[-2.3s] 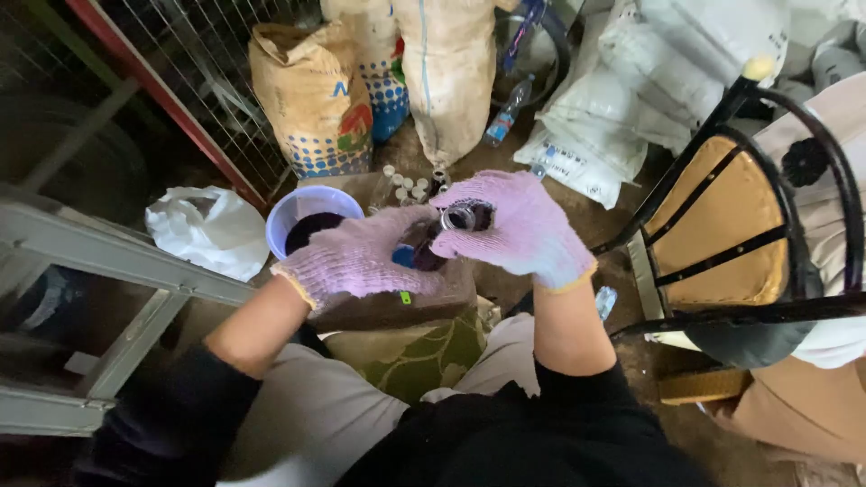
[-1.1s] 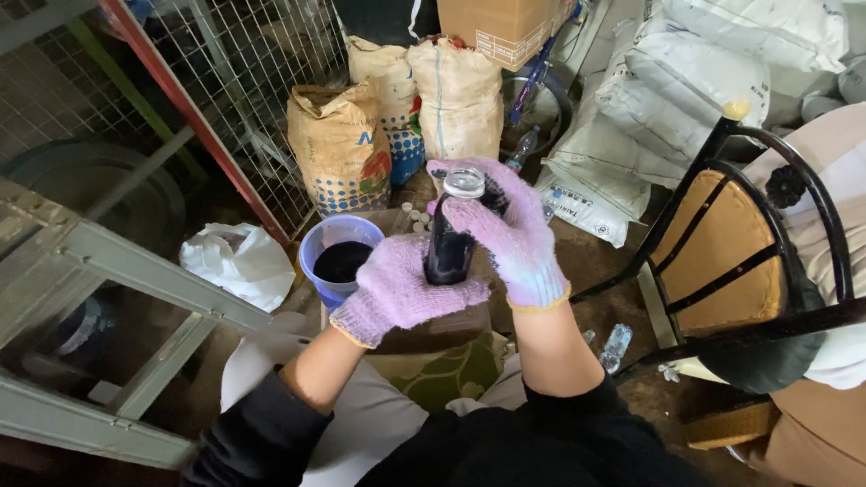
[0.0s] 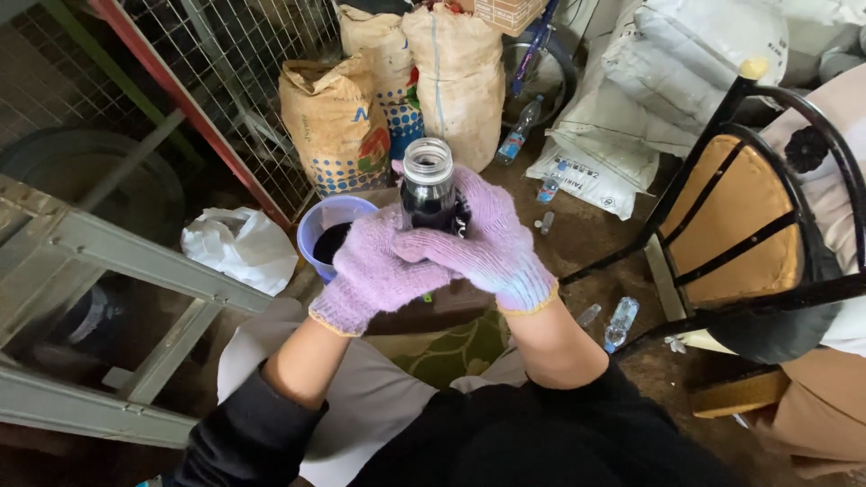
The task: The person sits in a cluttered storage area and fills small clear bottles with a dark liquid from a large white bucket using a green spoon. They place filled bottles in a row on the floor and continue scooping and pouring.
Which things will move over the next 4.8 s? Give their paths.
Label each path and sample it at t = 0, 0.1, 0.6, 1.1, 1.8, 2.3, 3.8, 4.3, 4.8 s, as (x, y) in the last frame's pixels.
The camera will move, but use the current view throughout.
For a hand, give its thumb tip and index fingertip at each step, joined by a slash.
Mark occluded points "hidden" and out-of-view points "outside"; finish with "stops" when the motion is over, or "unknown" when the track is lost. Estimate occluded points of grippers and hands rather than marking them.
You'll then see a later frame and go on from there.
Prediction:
small clear bottle of dark liquid: (429, 198) (430, 203) (430, 213) (433, 212) (436, 210) (453, 254) (444, 255) stops
left hand: (459, 255)/(417, 245) (459, 255)/(419, 245) (451, 260)/(423, 241) (455, 266)/(421, 244) (464, 278)/(437, 249) (475, 335)/(496, 263) unknown
right hand: (397, 240)/(397, 163) (386, 243)/(397, 183) (401, 239)/(401, 215) (403, 240)/(394, 192) (392, 261)/(397, 207) (426, 300)/(398, 180) (392, 281)/(386, 229) (383, 293)/(384, 230) (383, 293)/(385, 227)

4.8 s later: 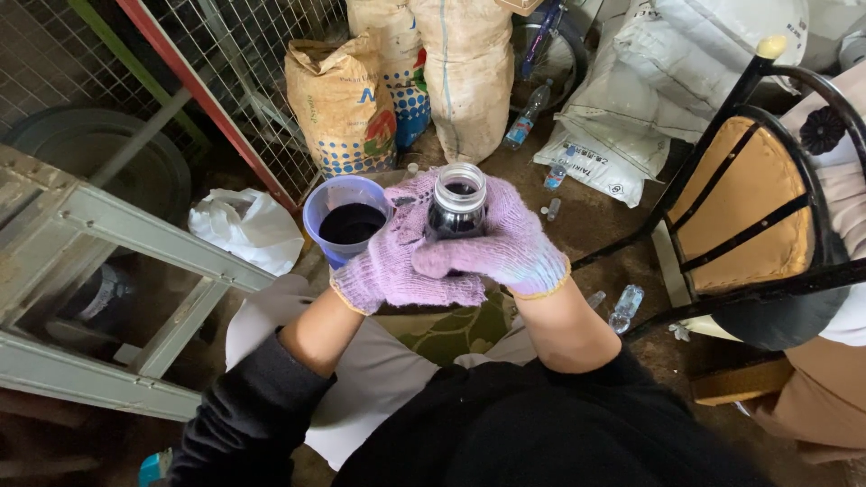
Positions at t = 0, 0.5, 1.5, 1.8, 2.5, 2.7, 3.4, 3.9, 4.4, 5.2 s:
small clear bottle of dark liquid: (456, 219) (450, 218) (452, 225) (451, 225) (452, 222) (453, 220) (457, 207) (458, 217) (464, 244) (465, 238)
right hand: (392, 263)/(395, 196) (396, 248)/(398, 193) (407, 255)/(406, 199) (397, 255)/(400, 197) (397, 268)/(398, 201) (400, 264)/(401, 195) (396, 222)/(421, 155) (413, 219)/(419, 198) (404, 282)/(409, 242) (440, 255)/(422, 227)

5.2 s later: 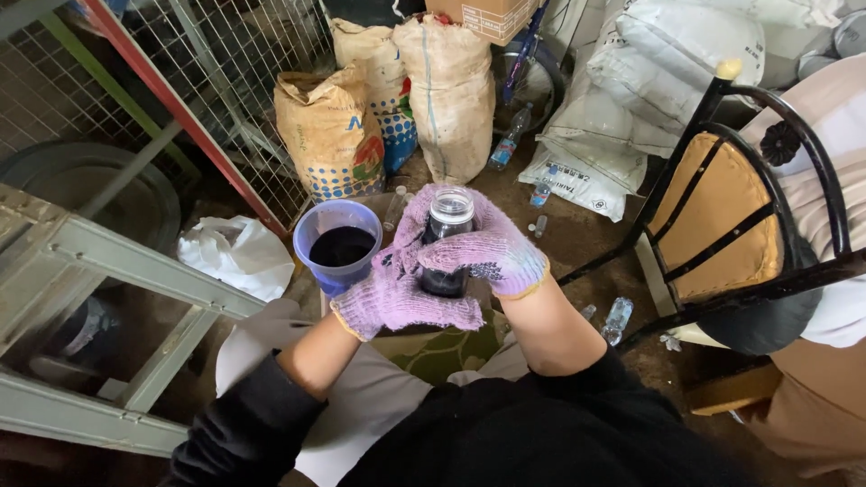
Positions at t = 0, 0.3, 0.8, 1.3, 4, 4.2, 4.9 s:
small clear bottle of dark liquid: (447, 243) (445, 242) (442, 247) (444, 241) (434, 196) (454, 210) (442, 226)
left hand: (477, 318)/(478, 225) (480, 311)/(487, 232) (471, 315)/(473, 255) (464, 322)/(468, 244) unknown
right hand: (422, 258)/(405, 233) (417, 261)/(399, 232) (420, 284)/(394, 243) (414, 304)/(386, 220) (402, 192)/(409, 181) (412, 188)/(424, 175) (407, 211)/(419, 199)

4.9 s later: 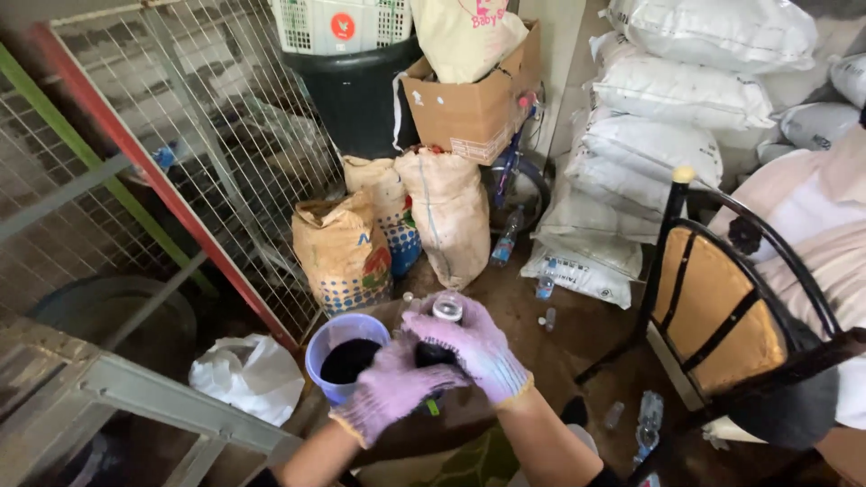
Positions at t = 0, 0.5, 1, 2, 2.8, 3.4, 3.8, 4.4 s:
small clear bottle of dark liquid: (440, 333) (419, 355) (423, 364) (428, 374) (443, 374) (450, 369) (457, 404) (438, 369)
left hand: (464, 373)/(447, 323) (445, 377)/(412, 342) (448, 385)/(443, 362) (453, 394)/(452, 374) (461, 390)/(461, 369) (468, 399)/(469, 380) (472, 414)/(471, 394) (453, 388)/(454, 377)
right hand: (407, 323)/(417, 312) (390, 356)/(390, 343) (394, 363)/(394, 351) (400, 375)/(404, 365) (410, 378)/(413, 360) (419, 370)/(417, 346) (435, 421)/(433, 407) (400, 378)/(405, 326)

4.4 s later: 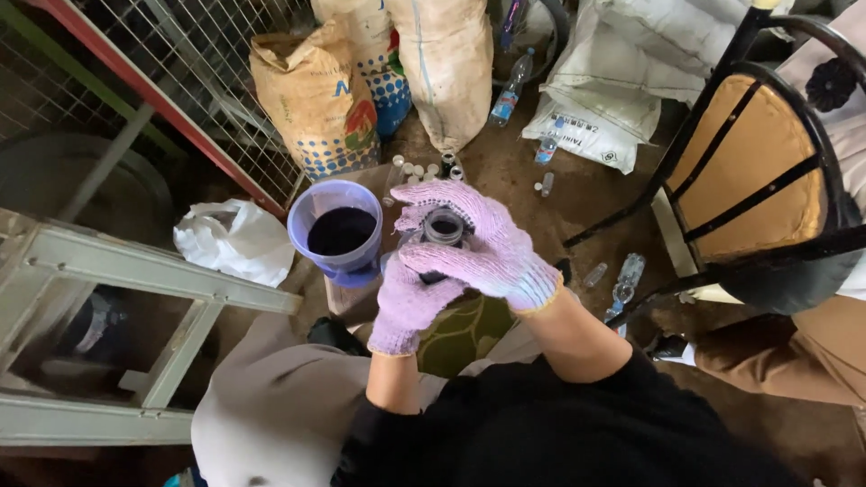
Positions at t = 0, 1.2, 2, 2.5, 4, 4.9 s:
small clear bottle of dark liquid: (438, 245) (443, 271) (437, 272) (438, 267) (446, 263) (445, 257)
left hand: (455, 264)/(456, 252) (464, 287)/(464, 267) (468, 294)/(467, 268) (476, 298)/(474, 269) (474, 295)/(470, 267) (482, 288)/(474, 263)
right hand: (392, 260)/(395, 192) (389, 294)/(391, 260) (381, 290)/(384, 266) (387, 279)/(389, 262) (408, 272)/(399, 254) (395, 268)/(400, 233)

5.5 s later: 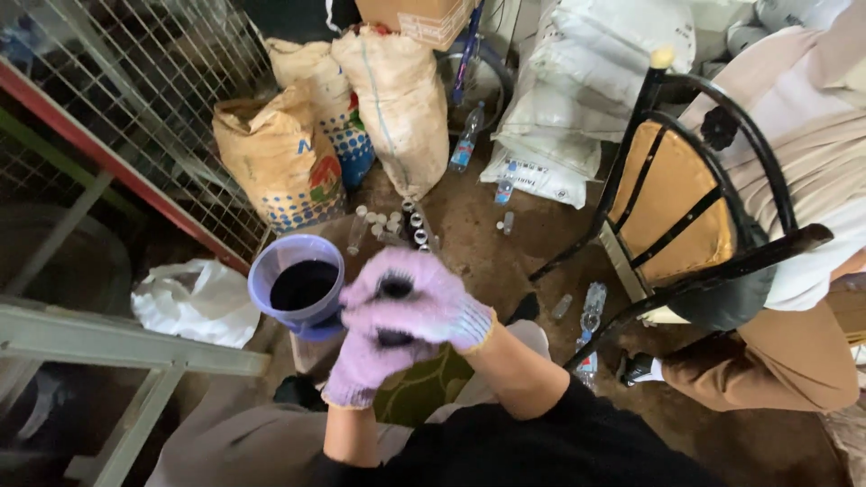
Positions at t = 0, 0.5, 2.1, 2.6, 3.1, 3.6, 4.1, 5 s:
small clear bottle of dark liquid: (395, 307) (384, 304) (379, 290) (404, 312) (394, 281) (397, 289) (396, 300) (403, 297)
left hand: (440, 340)/(431, 309) (440, 327)/(432, 300) (434, 316)/(425, 298) (433, 316)/(426, 306) (427, 304)/(419, 279) (420, 316)/(416, 293) (426, 332)/(411, 298) (419, 326)/(403, 298)
right hand: (342, 319)/(345, 292) (338, 330)/(341, 296) (334, 302)/(341, 280) (378, 360)/(371, 332) (343, 299)/(350, 273) (345, 319)/(351, 287) (343, 340)/(349, 310) (340, 335)/(349, 310)

